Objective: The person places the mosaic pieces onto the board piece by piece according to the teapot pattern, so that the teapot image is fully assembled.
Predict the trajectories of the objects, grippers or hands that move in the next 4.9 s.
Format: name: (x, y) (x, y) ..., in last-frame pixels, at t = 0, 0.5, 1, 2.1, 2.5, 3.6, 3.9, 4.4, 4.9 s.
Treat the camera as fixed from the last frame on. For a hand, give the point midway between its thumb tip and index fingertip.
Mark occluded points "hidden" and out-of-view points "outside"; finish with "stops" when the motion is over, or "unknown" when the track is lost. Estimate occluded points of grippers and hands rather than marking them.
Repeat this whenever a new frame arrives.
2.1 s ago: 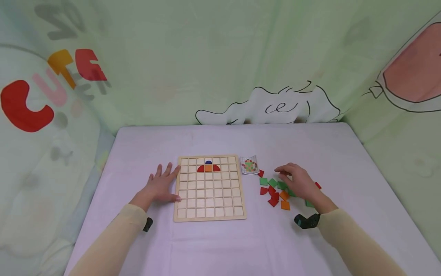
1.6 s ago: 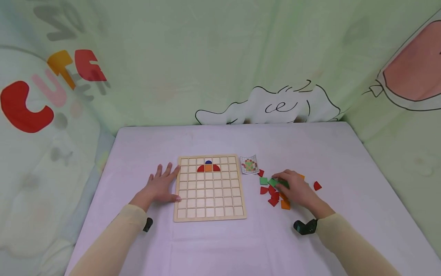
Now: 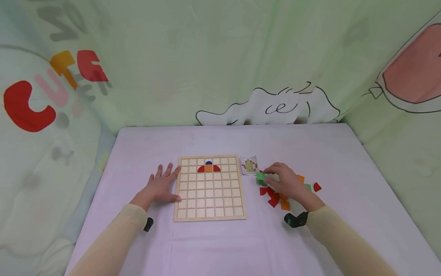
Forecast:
green square mosaic tile: (260, 176) (225, 174) (207, 176) (201, 176) stops
right hand: (273, 177) (238, 174) (220, 175) (214, 176) (214, 176) (285, 170) (300, 178) (302, 186) (300, 182)

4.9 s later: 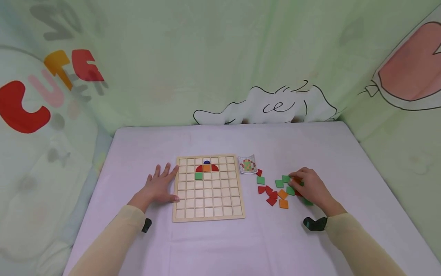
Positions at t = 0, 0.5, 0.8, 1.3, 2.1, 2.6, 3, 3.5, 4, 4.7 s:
green square mosaic tile: (286, 179) (286, 177) (278, 172) (235, 172) (210, 175) stops
right hand: (298, 181) (298, 179) (290, 174) (248, 173) (223, 175) (220, 176) (220, 176) (220, 175) (236, 171) (287, 176)

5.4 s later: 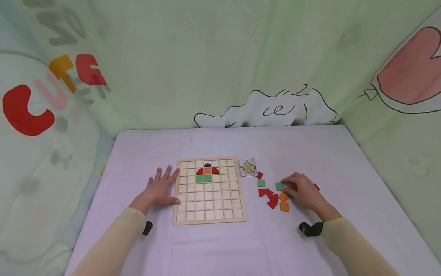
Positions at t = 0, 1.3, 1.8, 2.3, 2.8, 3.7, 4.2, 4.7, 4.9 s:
green square mosaic tile: (280, 186) (250, 173) (227, 176) (219, 178) stops
right hand: (291, 187) (262, 173) (240, 175) (231, 177) (229, 178) (228, 177) (229, 177) (256, 173) (271, 173)

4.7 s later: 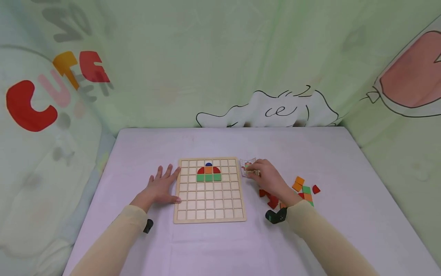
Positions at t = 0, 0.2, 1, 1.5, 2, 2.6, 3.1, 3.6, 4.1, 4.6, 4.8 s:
green square mosaic tile: (307, 189) (307, 189) (307, 189) (307, 190) (308, 188) (308, 185) (280, 177) (262, 179) (232, 185) (212, 187) (210, 187)
right hand: (257, 174) (272, 174) (319, 191) (318, 192) (319, 191) (319, 188) (292, 179) (274, 179) (244, 185) (224, 187) (222, 187)

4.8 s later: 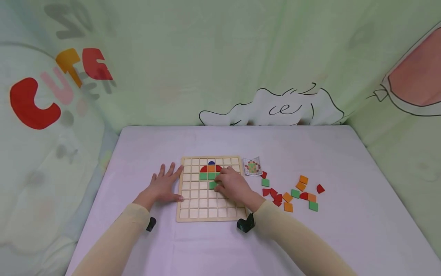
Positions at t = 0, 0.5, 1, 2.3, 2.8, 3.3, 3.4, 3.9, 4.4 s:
orange square mosaic tile: (304, 179) (304, 179) (304, 179) (304, 179) (304, 179) (305, 179) (305, 178) (291, 172) (256, 170)
right hand: (225, 186) (224, 186) (224, 185) (311, 179) (313, 180) (315, 180) (315, 181) (301, 173) (268, 171)

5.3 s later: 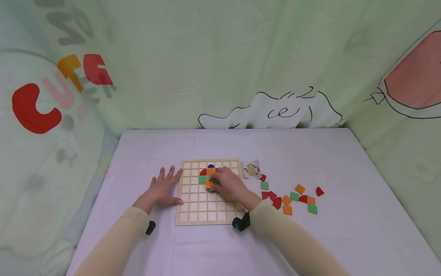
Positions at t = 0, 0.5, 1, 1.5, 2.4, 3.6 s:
right hand: (221, 185) (214, 188) (214, 189) (215, 188) (290, 181) (311, 189)

